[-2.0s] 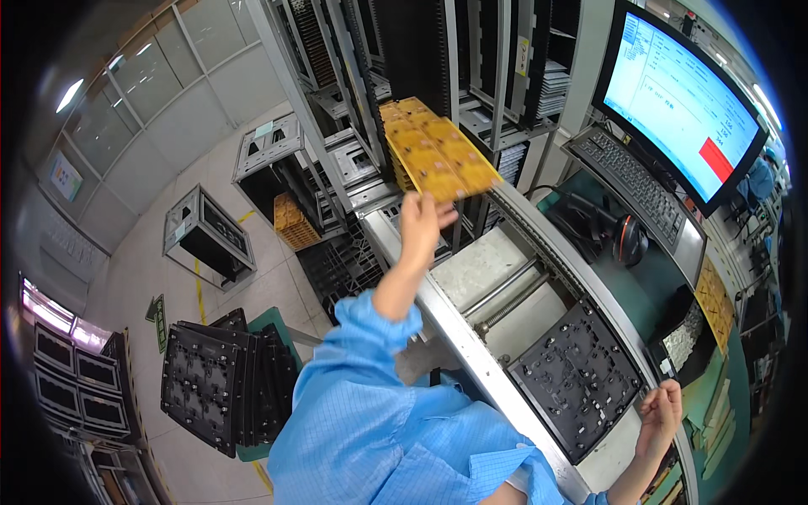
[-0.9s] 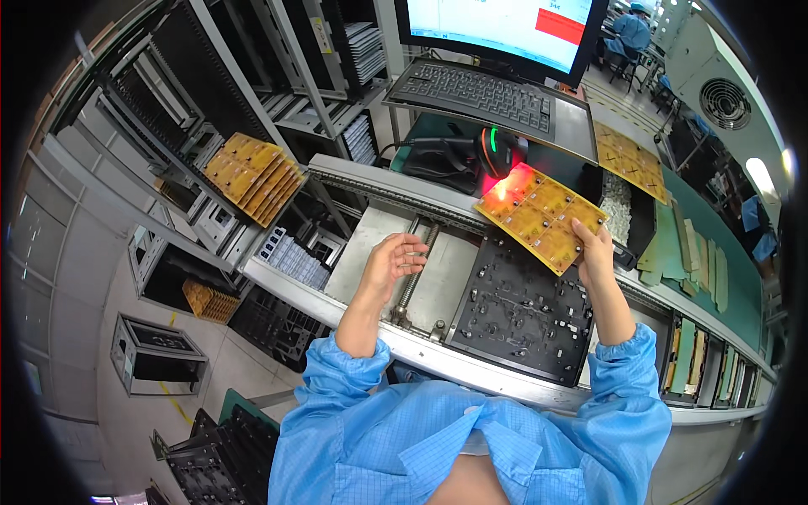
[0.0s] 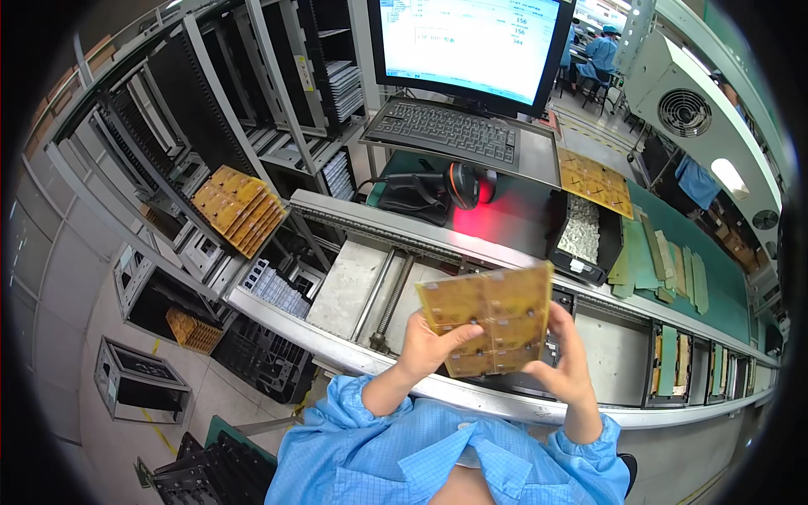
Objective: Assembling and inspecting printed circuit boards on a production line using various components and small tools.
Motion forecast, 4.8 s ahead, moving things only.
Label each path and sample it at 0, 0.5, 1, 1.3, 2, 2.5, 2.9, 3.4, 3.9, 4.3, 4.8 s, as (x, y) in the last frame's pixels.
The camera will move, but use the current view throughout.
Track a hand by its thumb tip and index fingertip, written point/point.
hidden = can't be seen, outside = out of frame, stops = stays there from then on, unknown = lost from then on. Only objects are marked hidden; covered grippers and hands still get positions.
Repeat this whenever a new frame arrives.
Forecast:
yellow circuit board half-panel: (518, 318) (518, 331) (521, 314) (527, 273) (578, 294) (581, 340) (539, 330) (513, 273) (483, 282) (485, 290) (476, 287)
yellow circuit board half-panel: (458, 324) (453, 333) (461, 315) (471, 273) (437, 282) (431, 278) (429, 281) (424, 284) (419, 286) (415, 288) (335, 286)
left hand: (473, 324)/(469, 297) (475, 345)/(450, 308) (488, 319)/(459, 285) (496, 273)/(468, 243) (461, 271)/(437, 245) (451, 266)/(429, 243) (448, 269)/(425, 244) unknown
right hand: (522, 366)/(545, 302) (496, 356)/(522, 316) (501, 330)/(525, 297) (510, 287)/(530, 269) (571, 296)/(581, 279) (580, 324)/(578, 327) (538, 314)/(533, 317) (529, 278)/(539, 276) (475, 275)/(483, 267) (474, 280)/(484, 276) (474, 279)/(476, 263)

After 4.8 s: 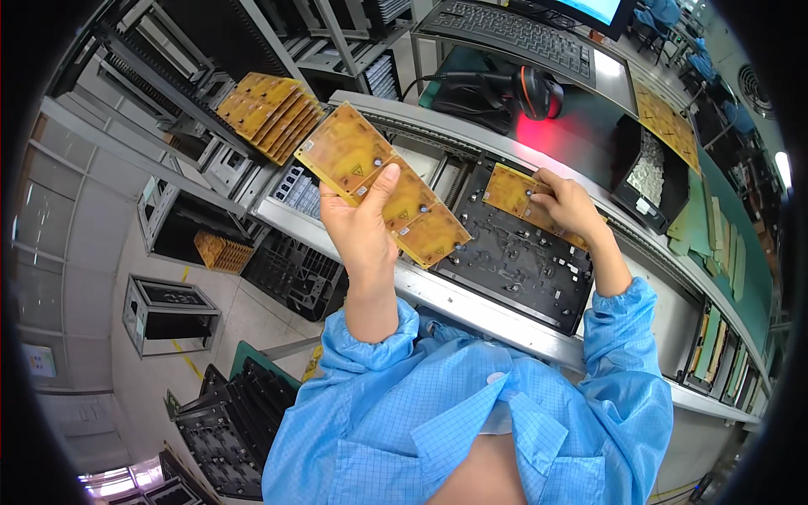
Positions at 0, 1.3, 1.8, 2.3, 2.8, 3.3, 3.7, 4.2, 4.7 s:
yellow circuit board half-panel: (535, 207) (537, 220) (541, 218) (540, 222) (551, 230) stops
yellow circuit board half-panel: (383, 188) (412, 198) (407, 193) (426, 198) (539, 254) (531, 271) (540, 276) stops
black carrier tray: (519, 246) (519, 246) (519, 246) (519, 246) (519, 246) (519, 246) (519, 246) (519, 246) (546, 257)
left hand: (394, 169)/(357, 148) (426, 180)/(396, 160) (421, 178)/(388, 156) (443, 180)/(412, 157) (410, 183)/(404, 169) (480, 231)/(484, 208) (520, 259)/(526, 236) (536, 237)/(543, 235) (472, 273)/(484, 262)
right hand: (535, 197)/(537, 180) (534, 215)/(538, 188) (540, 212)/(543, 188) (556, 253)/(558, 225) (590, 257)/(582, 240) (584, 286)/(585, 258) (575, 283)/(583, 280) (553, 264)/(568, 266) (593, 330)/(598, 321)

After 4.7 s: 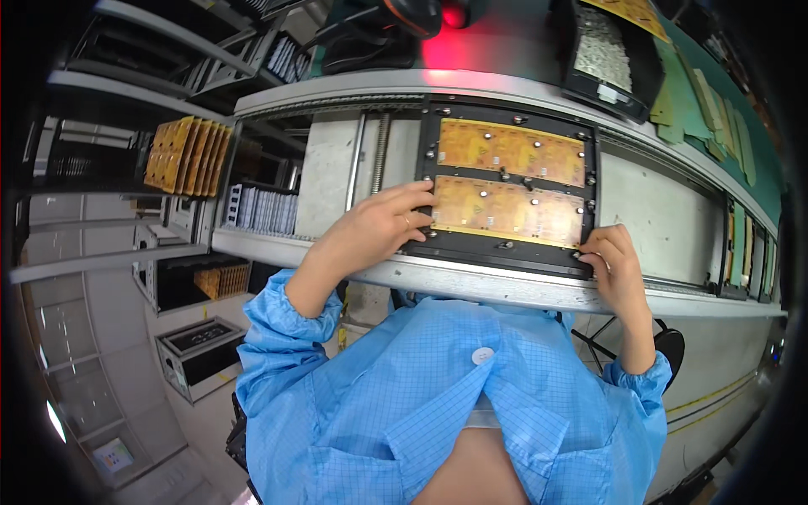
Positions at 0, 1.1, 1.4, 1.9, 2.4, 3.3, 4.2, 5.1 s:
black carrier tray: (509, 186) (512, 186) (515, 187) (519, 186) (523, 186) (550, 191) stops
left hand: (420, 235)/(429, 219) (430, 196)/(438, 185) (441, 187)/(441, 181) (444, 164)/(437, 143) (449, 151)/(450, 138) (527, 119)/(518, 110) (549, 226)/(551, 169) (552, 234)/(562, 167)
right hand: (587, 259)/(589, 248) (503, 249)/(498, 236) (518, 233)/(516, 216) (545, 227)/(547, 210) (547, 227)/(548, 210) (546, 226)/(548, 209) (600, 182)/(606, 175) (613, 205)/(612, 206)

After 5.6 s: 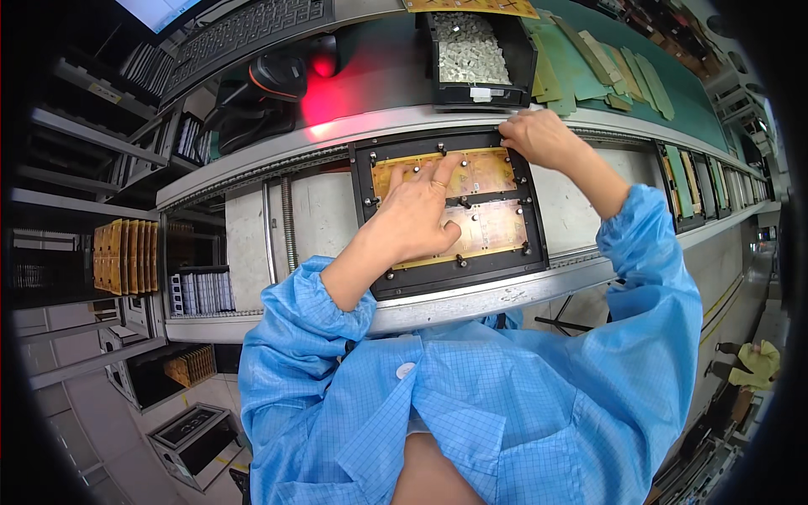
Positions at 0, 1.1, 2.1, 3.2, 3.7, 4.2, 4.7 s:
black carrier tray: (449, 208) (454, 213) (459, 209) (405, 215) stops
handful of small white components: hidden (455, 57) (390, 189) stops
left hand: (447, 220)/(452, 151) (371, 159)/(370, 128) (379, 163)/(385, 151) (385, 172)/(381, 164) (334, 173)/(334, 166) (330, 169)/(333, 160) (341, 173)/(348, 166)
right hand: (505, 144)/(512, 133) (450, 71)/(454, 53) (484, 154)/(482, 150) (406, 180)/(402, 170) (494, 137)/(490, 143) (512, 137)/(504, 137) (517, 138)/(507, 137)

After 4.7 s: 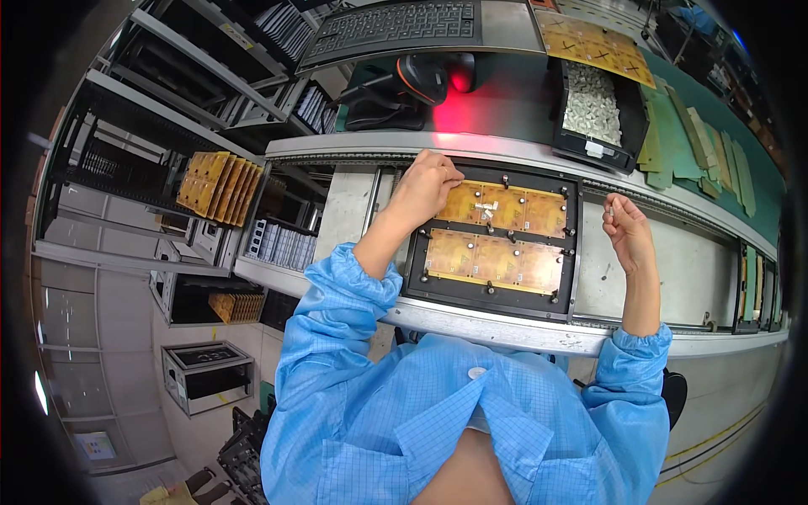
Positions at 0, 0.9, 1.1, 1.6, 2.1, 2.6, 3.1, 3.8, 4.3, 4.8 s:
handful of small white components: (487, 210) (487, 210) (487, 210) (487, 210) (487, 210) (487, 210) (487, 210) (487, 210) (514, 214) hidden
left hand: (453, 183)/(461, 178) (480, 208)/(482, 196) (471, 195)/(474, 183) (462, 188)/(465, 182) (497, 184)/(505, 175) (513, 188)/(516, 183) (513, 189)/(519, 186) (500, 198)/(522, 196) (505, 209)/(513, 201) (481, 206)/(488, 202)
right hand: (615, 199)/(606, 196) (564, 195)/(558, 187) (555, 193)/(551, 189) (558, 196)/(555, 190) (521, 212)/(519, 201) (595, 206)/(593, 199) (594, 205)/(593, 197) (581, 242)/(576, 234) (573, 249)/(570, 243) (560, 232)/(558, 226)

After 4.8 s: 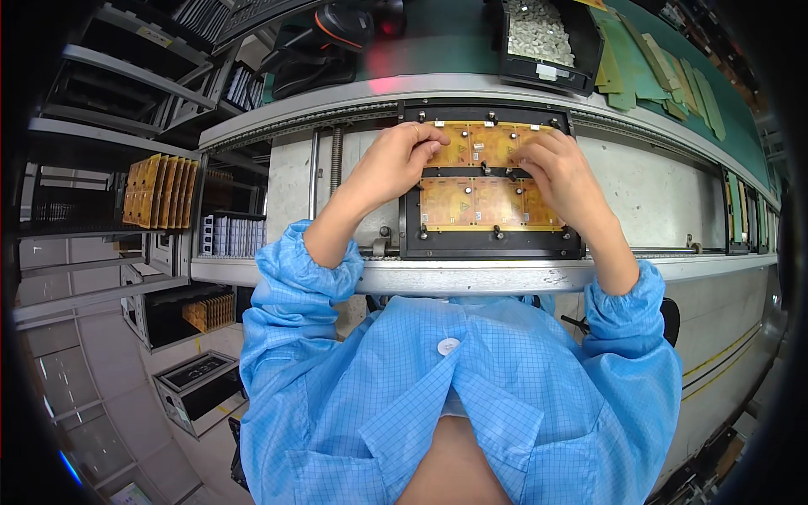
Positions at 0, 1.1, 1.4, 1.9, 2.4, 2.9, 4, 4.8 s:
black carrier tray: (490, 178) (490, 178) (490, 178) (490, 178) (490, 178) (525, 175) (543, 178) (543, 178)
narrow olive-green strip: hidden hidden hidden hidden (607, 64) (606, 61) (577, 155) (581, 164)
left hand: (436, 148)/(443, 143) (448, 185)/(457, 176) (449, 187)/(460, 176) (457, 180)/(467, 165) (433, 164)/(441, 152) (400, 164)/(410, 150) (426, 187)/(451, 157) (424, 191)/(452, 163)
right hand: (528, 163)/(525, 157) (532, 160)/(527, 152) (534, 166)/(529, 155) (516, 181)/(514, 176) (518, 190)/(508, 185) (601, 94)/(615, 68) (571, 210)/(587, 186) (612, 92)/(632, 78)

